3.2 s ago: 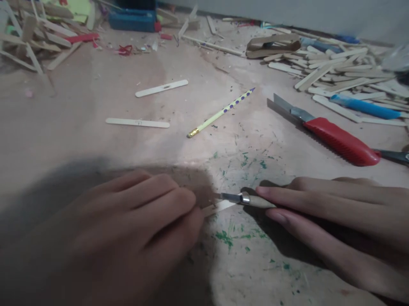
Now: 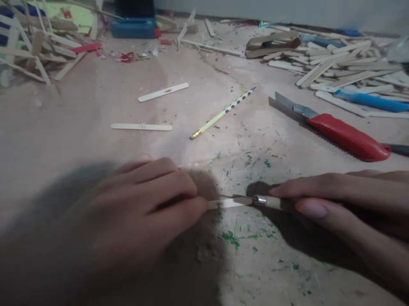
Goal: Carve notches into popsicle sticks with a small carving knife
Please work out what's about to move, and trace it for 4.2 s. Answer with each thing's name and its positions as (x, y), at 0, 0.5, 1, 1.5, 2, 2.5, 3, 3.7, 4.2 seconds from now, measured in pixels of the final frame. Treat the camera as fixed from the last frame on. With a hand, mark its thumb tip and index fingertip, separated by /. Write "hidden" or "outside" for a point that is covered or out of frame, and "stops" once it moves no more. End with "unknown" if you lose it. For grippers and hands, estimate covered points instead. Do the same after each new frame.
small wooden-handled carving knife: (273, 202) (256, 206) (257, 207) (275, 188) (267, 195) (261, 199) (256, 203) (254, 202) (252, 201)
notched popsicle stick: (220, 204) (217, 206) (218, 208) (220, 204) (214, 192) (222, 203) (221, 204) stops
left hand: (192, 205)/(203, 213) (181, 204)/(208, 218) (179, 202)/(198, 224) (183, 196)/(199, 215) (195, 202)/(191, 211) (184, 193)/(208, 194) (194, 204)/(200, 214) unknown
right hand: (299, 195)/(264, 194) (260, 204)/(234, 206) (269, 206)/(243, 206) (274, 186)/(250, 179) (268, 192)/(252, 191) (272, 197)/(245, 196) (283, 212)/(240, 199) (261, 214)/(239, 203) (248, 198)/(252, 208)

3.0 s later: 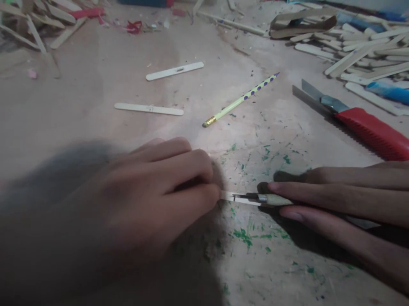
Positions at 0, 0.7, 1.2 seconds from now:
right hand: (304, 211)/(256, 194) (277, 211)/(252, 198) (266, 194)/(267, 205)

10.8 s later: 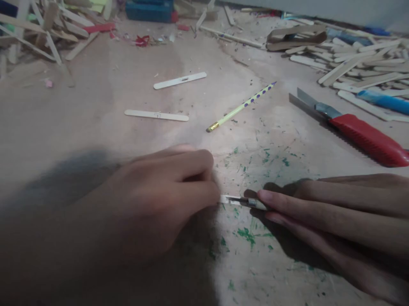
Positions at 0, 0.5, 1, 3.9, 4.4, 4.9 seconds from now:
small wooden-handled carving knife: (259, 205) (252, 199) (262, 191) (261, 145) stops
notched popsicle stick: (230, 201) (227, 199) (227, 199) (172, 113) (151, 109) (226, 200)
marked popsicle stick: (157, 116) (157, 116) (157, 116) hidden (252, 116) (295, 98)
left hand: (191, 183)/(199, 214) (192, 180)/(201, 211) (193, 185)/(197, 212) (161, 124)/(177, 142) (164, 113)/(163, 148) (213, 185)/(219, 208)
right hand: (280, 217)/(237, 203) (285, 209)/(253, 203) (274, 193)/(254, 195) unknown

